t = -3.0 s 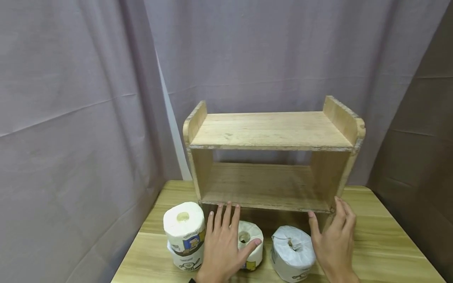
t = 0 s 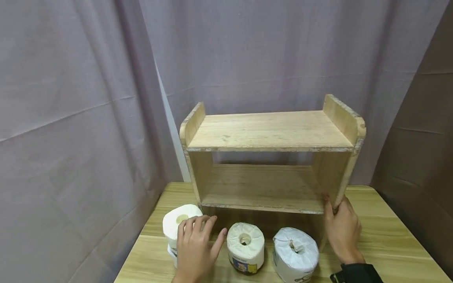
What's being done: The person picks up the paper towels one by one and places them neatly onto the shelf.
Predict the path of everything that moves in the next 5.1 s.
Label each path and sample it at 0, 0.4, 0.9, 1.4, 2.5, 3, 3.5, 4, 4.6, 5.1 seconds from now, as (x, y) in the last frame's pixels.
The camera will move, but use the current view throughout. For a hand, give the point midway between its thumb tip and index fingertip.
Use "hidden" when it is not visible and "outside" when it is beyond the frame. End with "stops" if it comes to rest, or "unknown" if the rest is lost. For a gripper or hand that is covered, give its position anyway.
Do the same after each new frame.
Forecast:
cream paper roll with blue and yellow label: (184, 229) (184, 229) (184, 229) (185, 229) (190, 225) (200, 224) (212, 220) (222, 215) (235, 213) (236, 208)
left hand: (228, 223) (214, 219) (202, 220) (203, 221) (206, 220) (214, 219) (226, 216) (238, 212) (251, 212) (250, 213)

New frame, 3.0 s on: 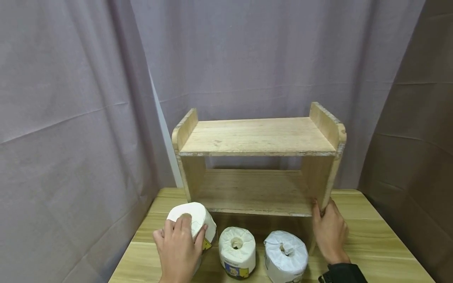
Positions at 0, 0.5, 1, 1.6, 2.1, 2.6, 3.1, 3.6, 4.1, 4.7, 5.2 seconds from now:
cream paper roll with blue and yellow label: (192, 227) (203, 223) (213, 217) (226, 215) (226, 210) (221, 200) (218, 193) (217, 188) stops
left hand: (206, 222) (217, 219) (229, 214) (241, 214) (241, 215) (234, 205) (233, 194) (231, 186) (231, 181) (233, 179) (239, 176)

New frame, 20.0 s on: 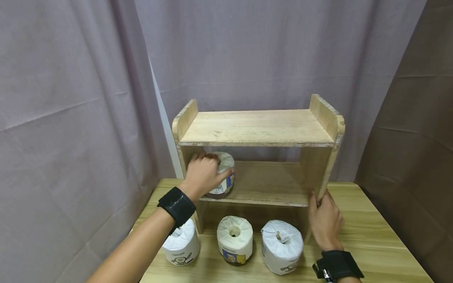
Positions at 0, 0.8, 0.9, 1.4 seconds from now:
left hand: (231, 172) (236, 163) stops

